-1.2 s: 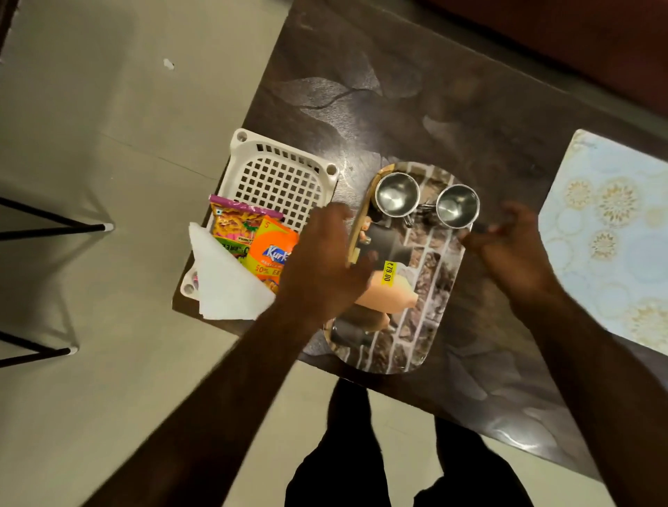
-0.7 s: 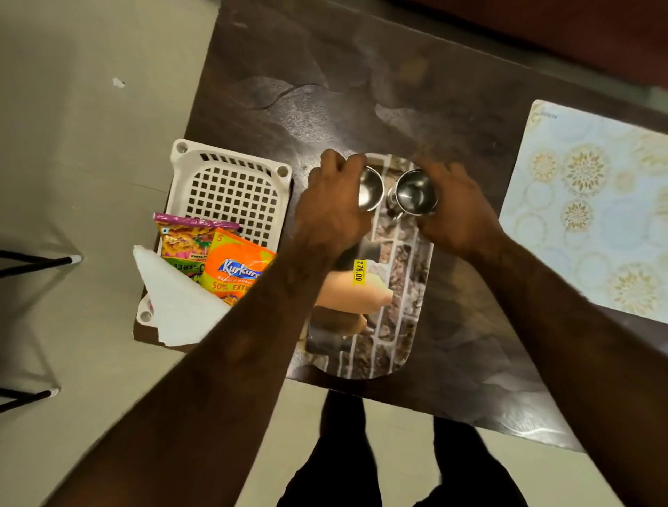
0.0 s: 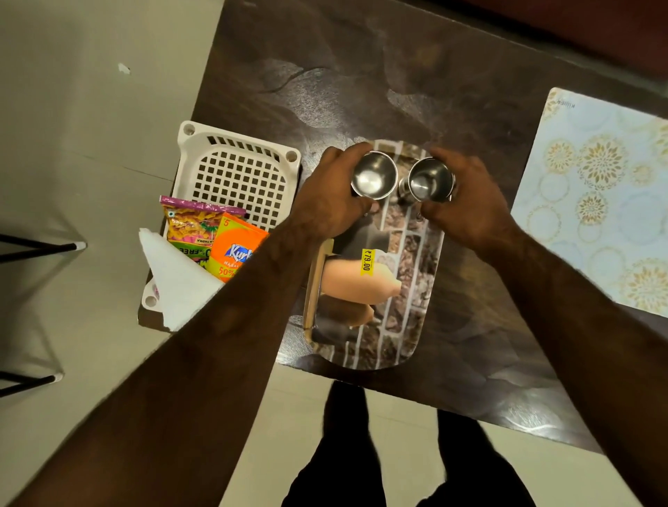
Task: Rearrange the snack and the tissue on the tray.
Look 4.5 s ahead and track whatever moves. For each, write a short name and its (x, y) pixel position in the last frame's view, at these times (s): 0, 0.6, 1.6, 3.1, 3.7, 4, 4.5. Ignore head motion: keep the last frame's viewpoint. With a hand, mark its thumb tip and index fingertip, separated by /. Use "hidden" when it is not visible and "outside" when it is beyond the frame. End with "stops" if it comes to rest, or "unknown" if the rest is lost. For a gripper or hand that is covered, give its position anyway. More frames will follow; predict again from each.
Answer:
orange Kurkure snack packet: (237, 251) (237, 251) (291, 231) (422, 256) (422, 256) (422, 256) (424, 263)
pink Tedhe Medhe snack packet: (193, 232) (193, 232) (200, 236) (285, 221) (359, 288) (352, 314) (356, 248)
left hand: (373, 209)/(367, 147) (325, 210)/(309, 159) (207, 244)/(180, 226) (284, 212)/(279, 191) (334, 314)/(320, 299) (364, 313)/(350, 278) (359, 234)/(331, 220)
right hand: (424, 209)/(435, 150) (451, 193)/(491, 140) (316, 244)/(328, 235) (465, 267)/(472, 241) (377, 299)/(382, 274) (361, 322)/(363, 284) (436, 287)/(432, 265)

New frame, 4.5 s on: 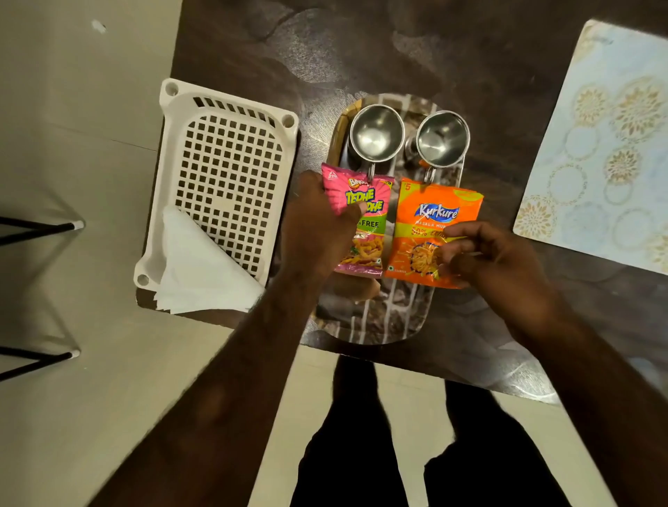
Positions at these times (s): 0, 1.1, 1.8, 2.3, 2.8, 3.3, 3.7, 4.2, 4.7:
orange Kurkure snack packet: (434, 233) (432, 235) (432, 235) (432, 235) (432, 235) (432, 235) (432, 235) (432, 235) (452, 281)
pink Tedhe Medhe snack packet: (360, 220) (354, 220) (354, 220) (354, 220) (354, 220) (354, 220) (354, 220) (354, 220) (389, 221)
white folded tissue: (198, 272) (244, 305) (369, 321) (370, 304) (370, 304) (370, 304) (370, 304) (370, 304) (352, 317)
patterned oval serving tray: (388, 221) (388, 221) (388, 221) (388, 221) (388, 221) (388, 221) (388, 221) (381, 231) (410, 253)
small steel cup: (377, 133) (377, 133) (377, 133) (377, 133) (377, 133) (377, 133) (377, 133) (377, 133) (475, 144)
small steel cup: (443, 139) (443, 139) (443, 139) (443, 139) (443, 139) (443, 139) (443, 139) (443, 139) (508, 192)
left hand: (362, 203)/(332, 189) (230, 297)/(236, 281) (315, 295)/(298, 279) (234, 327)/(242, 308) (222, 329)/(239, 310) (226, 333)/(235, 310) (241, 355)/(249, 313) (375, 366)/(349, 334) (344, 359)/(313, 311)
right hand: (447, 258)/(443, 235) (389, 308)/(387, 287) (397, 333)/(397, 324) (409, 326)/(404, 330) (493, 327)/(491, 330) (488, 62)/(474, 49) (417, 57)/(408, 54) (385, 87)/(385, 102) (509, 110)/(496, 129)

